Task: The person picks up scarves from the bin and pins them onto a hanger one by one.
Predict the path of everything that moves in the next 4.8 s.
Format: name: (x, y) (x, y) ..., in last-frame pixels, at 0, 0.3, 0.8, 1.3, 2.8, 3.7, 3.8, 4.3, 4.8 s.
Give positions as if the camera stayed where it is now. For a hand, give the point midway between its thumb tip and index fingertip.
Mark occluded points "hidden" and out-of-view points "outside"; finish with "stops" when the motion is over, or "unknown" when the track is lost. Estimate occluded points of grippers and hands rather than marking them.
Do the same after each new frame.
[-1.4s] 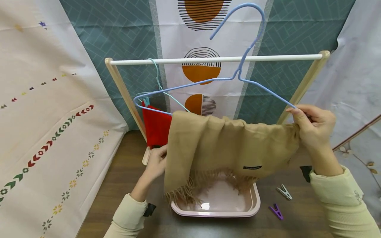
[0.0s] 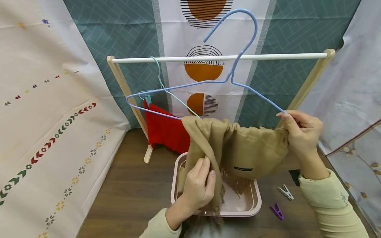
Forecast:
blue wire hanger: (230, 79) (230, 80) (233, 79) (232, 81) (237, 85) (231, 93) (233, 91) (234, 97) (242, 93)
tan fringed scarf: (232, 151) (233, 151) (230, 151) (225, 158) (221, 156) (224, 160) (223, 157) (219, 158) (218, 158)
left hand: (210, 164) (201, 157) (182, 146) (176, 136) (164, 151) unknown
right hand: (281, 114) (282, 114) (285, 113) (286, 113) (295, 112) (287, 118) (288, 119) (290, 123) (297, 121)

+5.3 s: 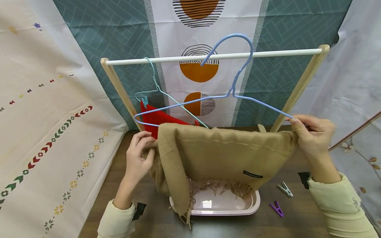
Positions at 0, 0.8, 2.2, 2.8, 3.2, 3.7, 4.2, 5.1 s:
blue wire hanger: (232, 93) (231, 91) (225, 104) (224, 112) (223, 112) (231, 99) (209, 112) (207, 119)
tan fringed scarf: (217, 159) (212, 159) (179, 149) (168, 145) (171, 151) (194, 165) (197, 162) (204, 156)
left hand: (150, 145) (166, 138) (142, 100) (135, 84) (141, 83) (203, 104) (196, 102) (178, 112)
right hand: (290, 119) (281, 123) (269, 136) (271, 139) (271, 140) (270, 135) (257, 145) (267, 141)

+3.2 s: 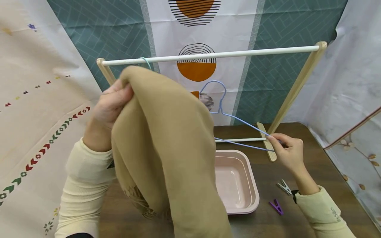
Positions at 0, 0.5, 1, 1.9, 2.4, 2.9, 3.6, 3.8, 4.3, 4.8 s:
blue wire hanger: (220, 111) (229, 98) (206, 111) (204, 118) (196, 124) (197, 131) (196, 126) (195, 128) (206, 107) (202, 107)
tan fringed scarf: (167, 152) (191, 165) (195, 162) (202, 156) (202, 163) (220, 164) (215, 168) (215, 165) (212, 162) (209, 159)
left hand: (134, 83) (199, 104) (193, 101) (175, 112) (214, 143) (201, 115) (219, 136) (210, 121) (199, 146) (173, 153)
right hand: (269, 138) (268, 134) (255, 144) (264, 140) (257, 143) (261, 148) (260, 145) (260, 146) (267, 133) (264, 128)

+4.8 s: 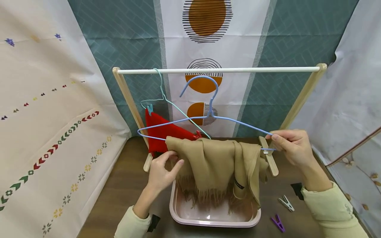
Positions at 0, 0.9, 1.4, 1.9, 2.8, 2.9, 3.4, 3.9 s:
blue wire hanger: (210, 115) (208, 104) (197, 110) (183, 116) (181, 118) (181, 117) (184, 120) (204, 107)
tan fringed scarf: (214, 165) (201, 159) (192, 161) (195, 164) (195, 167) (195, 165) (195, 168) (210, 161)
left hand: (179, 158) (143, 146) (224, 162) unknown
right hand: (268, 138) (268, 129) (256, 131) (246, 134) (245, 133) (245, 133) (248, 134) (268, 124)

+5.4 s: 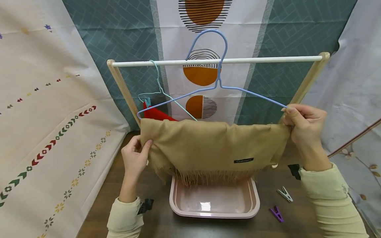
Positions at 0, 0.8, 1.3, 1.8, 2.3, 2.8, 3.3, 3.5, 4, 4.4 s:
blue wire hanger: (218, 84) (216, 82) (211, 91) (197, 98) (190, 101) (201, 105) (209, 106) (210, 105) (214, 103) (218, 106)
tan fringed scarf: (213, 149) (213, 147) (211, 155) (205, 161) (196, 158) (207, 161) (209, 164) stops
left hand: (148, 140) (155, 136) (198, 132) (235, 136) (244, 134) (205, 138) (149, 127) (154, 128) stops
right hand: (283, 108) (283, 107) (280, 110) (268, 115) (260, 118) (268, 121) (276, 121) (277, 122) (273, 126) (278, 138)

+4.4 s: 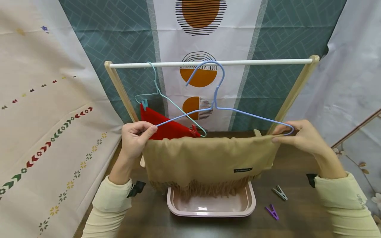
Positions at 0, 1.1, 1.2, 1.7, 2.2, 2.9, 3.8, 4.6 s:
blue wire hanger: (214, 106) (222, 95) (223, 96) (227, 105) (229, 110) (229, 111) (232, 113) (232, 113)
tan fringed scarf: (208, 163) (213, 157) (214, 157) (217, 162) (218, 164) stops
pale gray-green clothespin: (280, 193) (280, 193) (280, 193) (278, 190) (274, 186) (267, 172) (238, 151) (204, 140)
left hand: (154, 128) (162, 121) (162, 122) (165, 129) (167, 133) (166, 133) (168, 134) (170, 134)
right hand: (272, 137) (277, 177) (276, 183) (274, 192) (272, 182) (266, 168) (236, 147) (204, 140)

